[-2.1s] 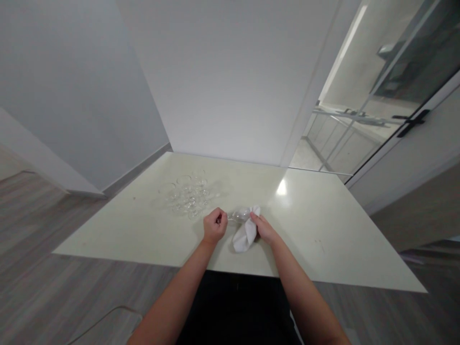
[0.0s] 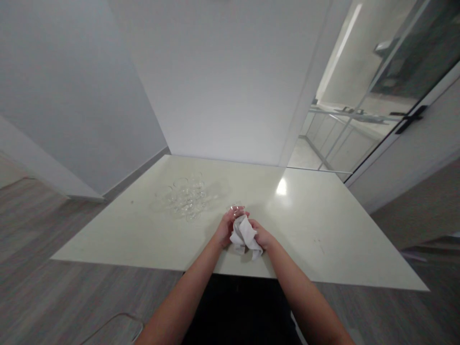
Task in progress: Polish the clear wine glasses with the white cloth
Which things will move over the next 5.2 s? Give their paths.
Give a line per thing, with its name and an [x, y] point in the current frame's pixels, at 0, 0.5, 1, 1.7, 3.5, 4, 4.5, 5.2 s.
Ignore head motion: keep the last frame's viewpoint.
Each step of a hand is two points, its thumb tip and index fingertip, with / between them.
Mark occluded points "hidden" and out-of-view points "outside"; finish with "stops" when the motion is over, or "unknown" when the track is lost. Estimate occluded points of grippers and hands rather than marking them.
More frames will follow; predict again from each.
white cloth: [245, 237] [246, 235] [248, 234] [245, 224] [233, 217] [242, 227] [240, 225] [257, 212]
clear wine glass: [238, 215] [237, 215] [238, 213] [231, 210] [287, 188] [288, 192] stops
clear wine glass: [187, 209] [187, 209] [187, 209] [187, 209] [187, 209] [187, 209] [186, 211] [215, 214]
left hand: [235, 211]/[241, 209] [232, 210]/[241, 208] [235, 210]/[241, 207] [235, 212]/[226, 199] [300, 191]/[288, 178] [235, 196]/[223, 188] [201, 208]/[174, 206] [223, 218]/[209, 205]

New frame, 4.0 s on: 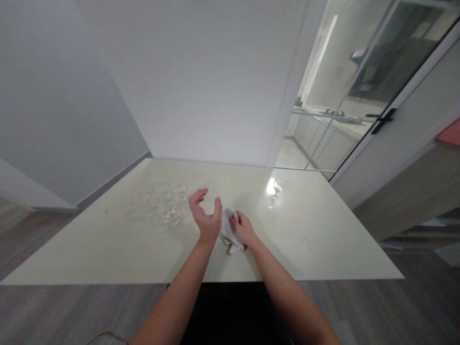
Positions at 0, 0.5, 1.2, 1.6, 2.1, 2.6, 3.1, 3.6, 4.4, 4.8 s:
white cloth: [231, 231] [228, 229] [245, 215] [229, 227] [230, 229] [229, 232] [229, 231] [229, 236] [235, 248] [235, 251]
clear wine glass: [170, 217] [168, 218] [200, 220] [222, 227] [221, 229] [222, 228] [222, 229] [222, 229] [226, 230] [226, 232]
left hand: [221, 200]/[207, 192] [186, 214]/[153, 214] [209, 223]/[193, 210] [225, 232]/[224, 212] [207, 219]/[209, 226] [209, 214]/[209, 224] [210, 219]/[209, 226] [209, 215]/[207, 225] [206, 221]/[206, 229] [206, 220]/[206, 229]
right hand: [231, 218]/[230, 222] [232, 219]/[232, 223] [252, 206]/[239, 208] [231, 222]/[238, 209] [228, 226]/[234, 214] [225, 232]/[232, 213] [227, 229]/[231, 216] [226, 231]/[229, 215] [227, 232]/[226, 227] [226, 235]/[224, 232]

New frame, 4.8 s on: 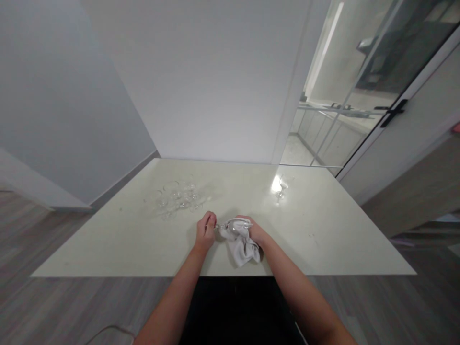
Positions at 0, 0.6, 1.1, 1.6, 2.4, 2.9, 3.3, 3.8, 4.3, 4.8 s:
white cloth: [243, 246] [241, 245] [242, 246] [242, 244] [246, 248] [245, 226] [241, 226] [238, 233] stops
clear wine glass: [234, 228] [235, 227] [235, 228] [234, 225] [235, 230] [240, 211] [229, 221] [225, 218] stops
left hand: [214, 216]/[215, 225] [215, 215]/[216, 224] [216, 215]/[218, 224] [217, 214]/[218, 223] [218, 216]/[218, 225] [231, 219]/[227, 219] [229, 219]/[227, 216] [229, 223]/[226, 208] [225, 220]/[227, 209] [227, 221]/[222, 205]
right hand: [234, 230]/[232, 228] [235, 227]/[232, 225] [235, 231]/[232, 224] [236, 226]/[233, 224] [234, 235]/[232, 227] [238, 215]/[234, 214] [236, 224]/[234, 222] [231, 235]/[226, 226] [232, 237]/[227, 229] [231, 236]/[227, 230]

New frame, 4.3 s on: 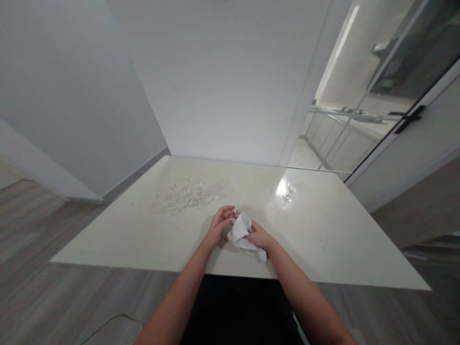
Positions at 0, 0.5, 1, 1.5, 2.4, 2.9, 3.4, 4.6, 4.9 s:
white cloth: [243, 235] [240, 235] [243, 235] [248, 222] [248, 238] [242, 222] [240, 225] [243, 223] [243, 224]
clear wine glass: [232, 217] [230, 215] [232, 216] [225, 210] [255, 196] [293, 210] [291, 207] [289, 200] [289, 200]
left hand: [232, 220]/[233, 209] [234, 221]/[229, 204] [230, 217]/[230, 208] [221, 213]/[216, 202] [261, 205]/[252, 182] [299, 214]/[294, 198] [298, 240]/[289, 225] [301, 228]/[290, 211] [301, 229]/[290, 211]
right hand: [237, 237]/[232, 229] [236, 236]/[233, 229] [241, 226]/[237, 223] [254, 210]/[249, 208] [243, 216]/[242, 210] [236, 223]/[237, 221] [236, 224]/[237, 220] [253, 217]/[254, 208] [257, 215]/[257, 207]

